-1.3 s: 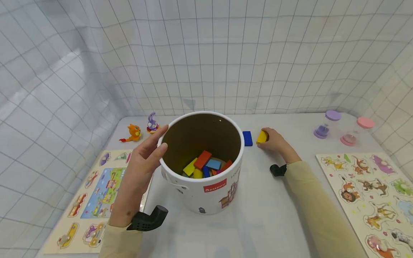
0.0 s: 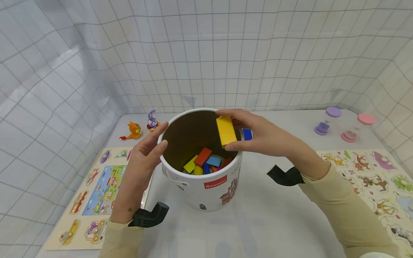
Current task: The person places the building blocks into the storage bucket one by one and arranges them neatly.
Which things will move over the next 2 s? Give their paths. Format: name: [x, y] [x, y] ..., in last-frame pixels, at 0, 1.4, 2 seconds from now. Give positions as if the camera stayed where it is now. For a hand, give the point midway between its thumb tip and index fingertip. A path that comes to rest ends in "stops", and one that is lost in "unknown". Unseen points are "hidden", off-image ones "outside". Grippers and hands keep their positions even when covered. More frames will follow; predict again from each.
yellow rectangular block: [226, 131] [222, 159] [222, 159]
blue rectangular block: [247, 135] [247, 128] [230, 145]
right hand: [215, 131] [238, 129] [219, 132]

